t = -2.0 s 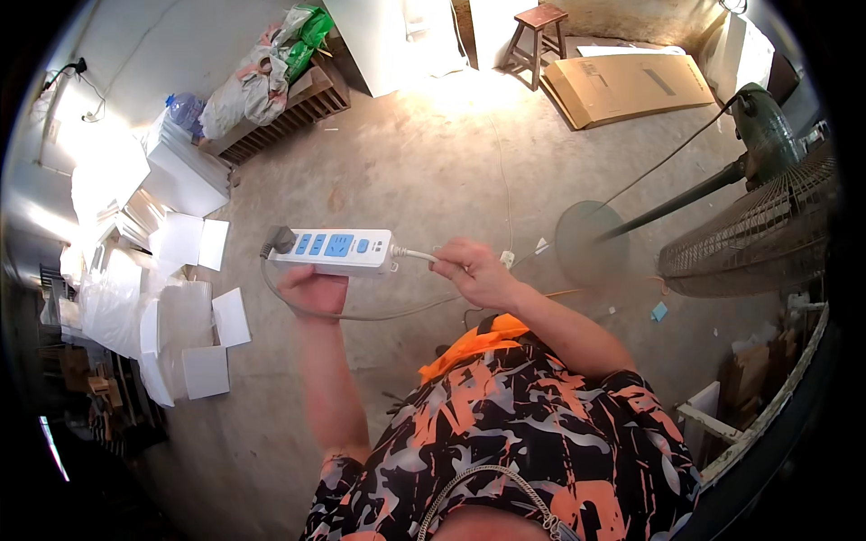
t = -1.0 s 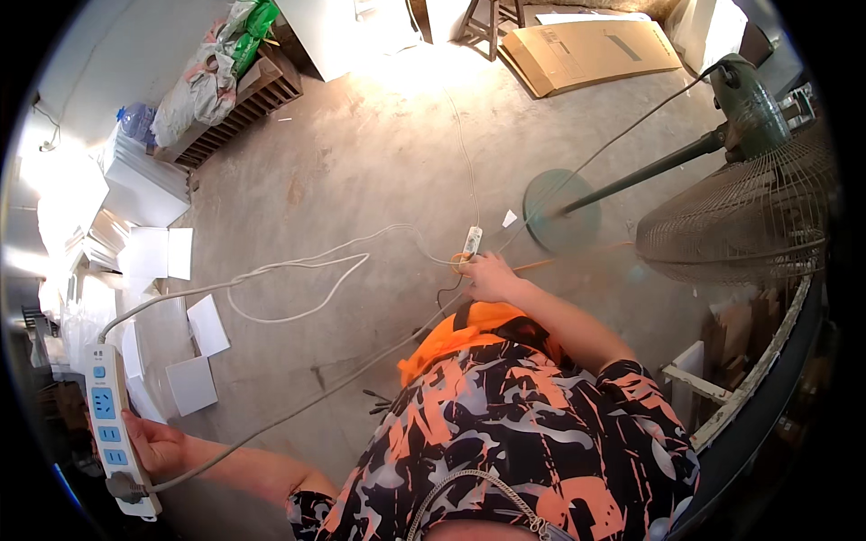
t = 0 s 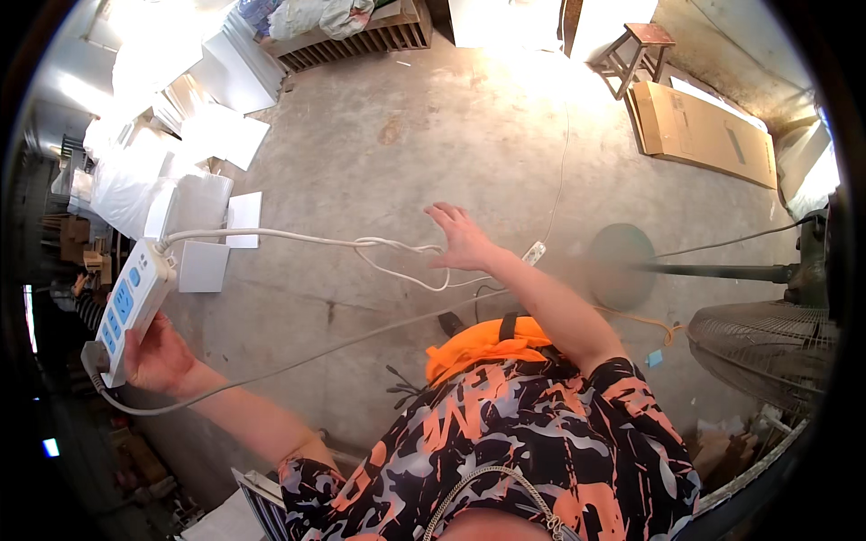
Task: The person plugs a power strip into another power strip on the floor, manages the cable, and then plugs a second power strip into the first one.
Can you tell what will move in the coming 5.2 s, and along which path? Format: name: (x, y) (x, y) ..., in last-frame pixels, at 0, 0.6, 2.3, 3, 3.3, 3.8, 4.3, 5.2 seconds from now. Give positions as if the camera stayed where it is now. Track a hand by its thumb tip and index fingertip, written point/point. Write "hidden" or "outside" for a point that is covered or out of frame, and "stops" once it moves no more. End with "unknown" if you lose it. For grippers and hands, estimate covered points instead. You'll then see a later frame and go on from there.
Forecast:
white power strip with blue sockets: (131, 308) hidden (382, 222) (390, 218) (396, 206) (337, 201) (253, 218) (288, 215)
gray fan plug with cord: (95, 357) hidden (333, 202) (347, 199) (350, 187) (275, 197) (199, 220) (249, 209)
left hand: (126, 333)/(111, 304) (146, 262)/(136, 240) (390, 267)/(384, 185) (416, 263)/(408, 198) (426, 242)/(418, 195) (383, 214)/(360, 186) (290, 217)/(260, 195) (321, 217)/(298, 199)
right hand: (435, 258)/(435, 211) (518, 164)/(508, 176) (443, 250)/(428, 232) (451, 249)/(435, 223) (453, 232)/(439, 207) (442, 214)/(445, 173) (578, 215)/(588, 180) (531, 298)/(538, 303)

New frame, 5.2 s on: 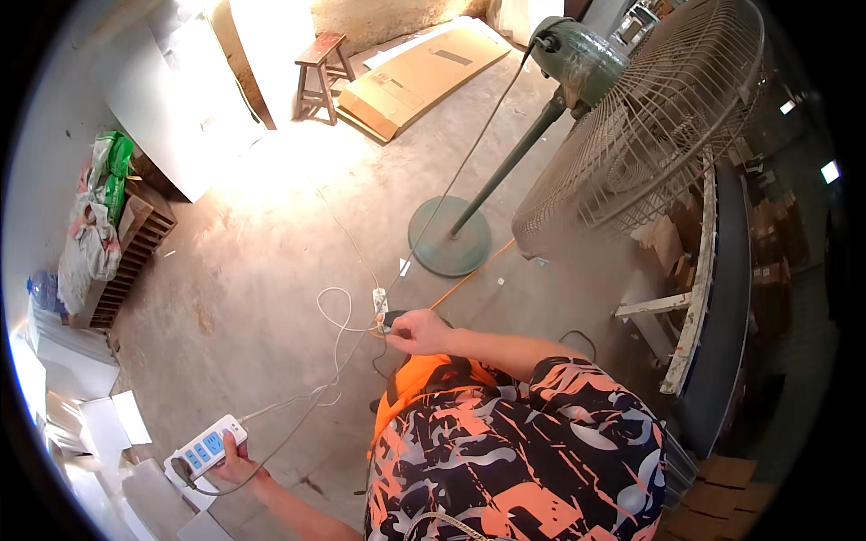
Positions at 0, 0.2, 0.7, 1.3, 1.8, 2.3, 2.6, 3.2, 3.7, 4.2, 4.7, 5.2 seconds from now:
white power strip with blue sockets: (206, 450) (196, 431) (210, 433) (201, 443) (190, 441) (191, 432) (186, 420) (175, 371) (178, 374) (184, 376) (159, 486) (291, 491)
gray fan plug with cord: (181, 469) (170, 451) (181, 454) (172, 469) (165, 462) (163, 453) (157, 435) (141, 381) (142, 383) (151, 391) (150, 523) (274, 514)
left hand: (224, 432)/(199, 433) (215, 416)/(193, 417) (228, 420)/(206, 422) (219, 430)/(190, 434) (207, 422)/(185, 423) (209, 416)/(183, 415) (209, 407)/(177, 401) (203, 367)/(165, 357) (207, 367)/(165, 358) (212, 367)/(187, 356) (160, 470)/(153, 468) (298, 473)/(288, 480)
right hand: (394, 338)/(403, 335) (416, 334)/(421, 330) (463, 308)/(466, 307) (455, 307)/(458, 305) (452, 317)/(453, 314) (447, 312)/(448, 309) (441, 311)/(442, 308) (435, 299)/(436, 297) (436, 297)/(436, 294) (432, 299)/(433, 296) (448, 301)/(449, 300) (382, 311)/(384, 310)

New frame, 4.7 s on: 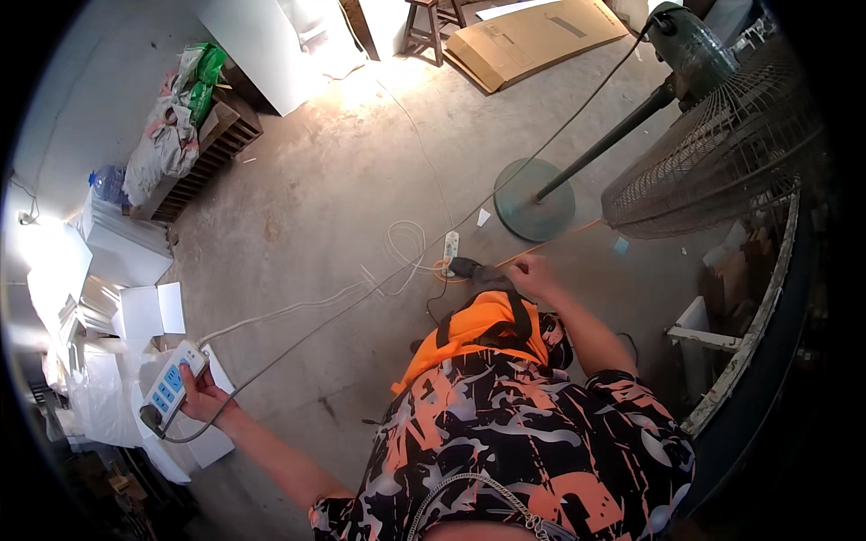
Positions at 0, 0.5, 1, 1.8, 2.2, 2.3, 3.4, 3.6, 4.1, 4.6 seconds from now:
white power strip with blue sockets: (173, 384) (301, 415) (356, 410) (384, 401) (305, 442) (239, 463) (171, 417) (161, 377) (105, 336) (109, 385)
gray fan plug with cord: (152, 417) (277, 433) (322, 413) (335, 397) (279, 455) (238, 495) (151, 416) (142, 380) (43, 205) (38, 279)
left hand: (179, 369)/(173, 367) (314, 400)/(303, 404) (367, 394)/(355, 396) (374, 371)/(365, 372) (317, 422)/(300, 432) (271, 459)/(253, 471) (268, 496)/(226, 429) (256, 482)/(218, 400) (203, 477)/(165, 351) (179, 475)/(136, 369)
right hand: (509, 268)/(510, 267) (441, 262)/(445, 261) (450, 250)/(464, 247) (443, 258)/(448, 257) (380, 243)/(381, 242) (322, 232)/(321, 230) (212, 485)/(184, 418) (194, 449)/(185, 395) (76, 393)/(110, 348) (107, 439)/(111, 385)

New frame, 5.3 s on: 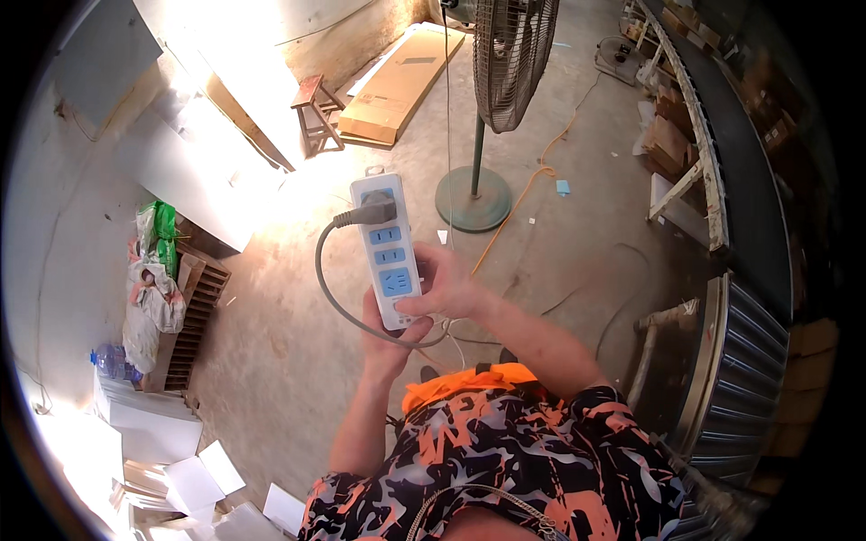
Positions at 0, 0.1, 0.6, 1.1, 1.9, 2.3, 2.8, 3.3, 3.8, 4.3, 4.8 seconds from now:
white power strip with blue sockets: (387, 250) (389, 253) (330, 260) (202, 304) (400, 322) (389, 334) (391, 313) (380, 312) (371, 319) (371, 342) (364, 346)
gray fan plug with cord: (375, 210) (378, 219) (317, 242) (209, 279) (423, 300) (410, 323) (409, 307) (403, 301) (401, 304) (402, 324) (394, 323)
left hand: (426, 315)/(394, 277) (427, 321)/(393, 280) (383, 302)/(357, 280) (246, 325)/(219, 322) (413, 341)/(378, 316) (390, 329)/(394, 321) (422, 324)/(404, 307) (405, 318)/(374, 299) (402, 320)/(368, 301) (399, 342)/(378, 322) (382, 344)/(359, 322)
right hand: (401, 304)/(390, 260) (403, 309)/(390, 265) (382, 342)/(381, 292) (549, 283)/(553, 256) (425, 291)/(413, 300) (406, 308)/(405, 317) (408, 290)/(400, 300) (402, 284)/(391, 299) (402, 279)/(392, 299) (408, 301)/(396, 316) (394, 298)/(381, 315)

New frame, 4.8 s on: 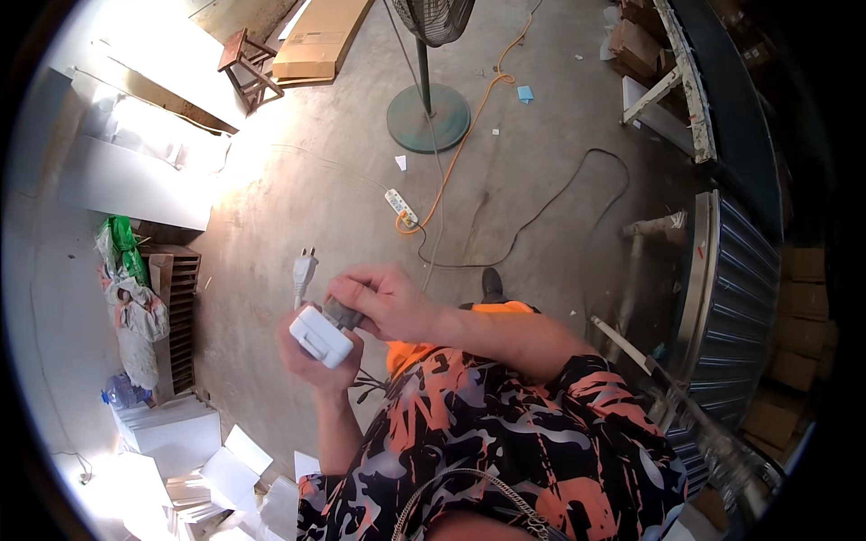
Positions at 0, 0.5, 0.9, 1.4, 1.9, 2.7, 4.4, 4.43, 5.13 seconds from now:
white power strip with blue sockets: (321, 337) (322, 309) (300, 316) (131, 410) (130, 376) (169, 284) (274, 217) (276, 217) (285, 223)
gray fan plug with cord: (342, 312) (351, 292) (321, 293) (597, 172) (620, 238) (581, 211) hidden hidden hidden
left hand: (339, 329)/(308, 313) (344, 314)/(320, 293) (338, 312)/(298, 293) (133, 401)/(110, 403) (127, 378)/(107, 355) (172, 284)/(159, 270) (278, 223)/(279, 216) (281, 224)/(281, 216) (291, 235)/(292, 226)
right hand: (335, 285)/(327, 305) (338, 268)/(340, 296) (331, 262)/(328, 297) (602, 159)/(602, 173) (599, 243)/(612, 245) (539, 204)/(546, 190) (405, 240)/(412, 253) (404, 238)/(411, 251) (398, 241)/(399, 252)

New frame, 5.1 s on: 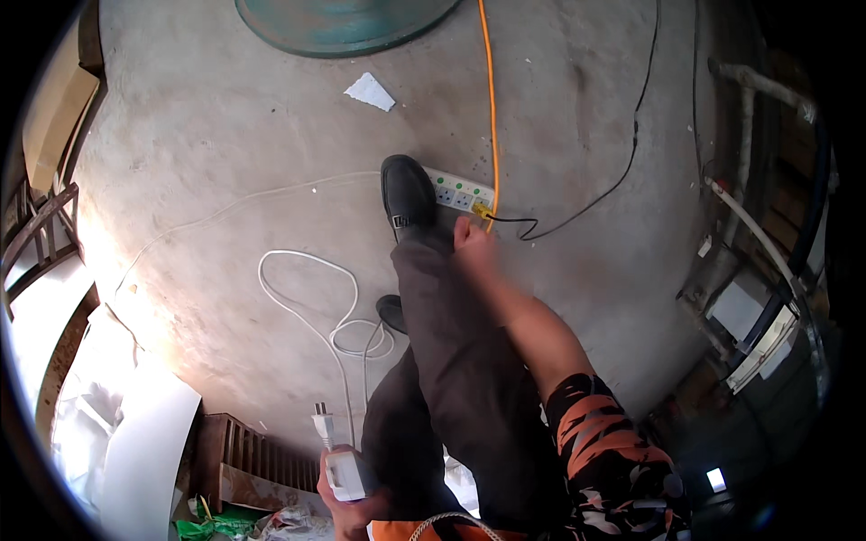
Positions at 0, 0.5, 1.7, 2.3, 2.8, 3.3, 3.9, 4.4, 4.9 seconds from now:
white power strip with blue sockets: (346, 476) (354, 471) (314, 528) outside hidden hidden hidden hidden hidden
orange plug with cord: (471, 227) (524, 210) (709, 519) hidden hidden hidden hidden hidden hidden
left hand: (385, 488)/(355, 459) (389, 491)/(359, 456) (280, 540)/(293, 489) outside unknown
right hand: (457, 226)/(465, 235) (517, 208)/(524, 210) (694, 386)/(717, 334) unknown

